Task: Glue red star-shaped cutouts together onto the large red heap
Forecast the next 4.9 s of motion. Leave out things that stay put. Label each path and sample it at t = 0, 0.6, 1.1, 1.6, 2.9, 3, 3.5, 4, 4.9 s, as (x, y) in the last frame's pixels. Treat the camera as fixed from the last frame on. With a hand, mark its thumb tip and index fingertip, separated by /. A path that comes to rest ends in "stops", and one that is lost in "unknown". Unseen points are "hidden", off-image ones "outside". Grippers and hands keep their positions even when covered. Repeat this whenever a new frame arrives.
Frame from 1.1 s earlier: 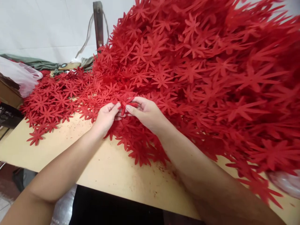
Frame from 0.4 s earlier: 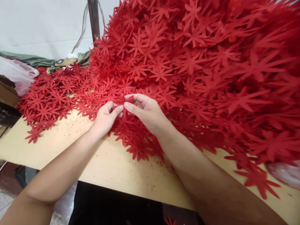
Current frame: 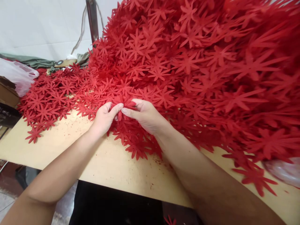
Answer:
stack of red star-shaped cutouts: (124, 106) (127, 102) (132, 103) (130, 103) (129, 107) (129, 105) (165, 90) (148, 97) (147, 102)
single red star-shaped cutout: hidden hidden hidden hidden hidden hidden (117, 97) (116, 140) (116, 140)
left hand: (125, 102)/(117, 114) (129, 107)/(118, 111) (129, 107)/(125, 109) (127, 110)/(125, 111) (130, 109)/(117, 112) (129, 108)/(118, 112) (119, 98)/(111, 105) (124, 106)/(116, 105) (120, 100)/(112, 105)
right hand: (119, 111)/(125, 109) (127, 104)/(125, 104) (132, 98)/(129, 102) (124, 101)/(128, 101) (121, 114)/(122, 111) (123, 110)/(124, 111) (157, 83)/(162, 89) (143, 92)/(143, 93) (136, 97)/(142, 98)

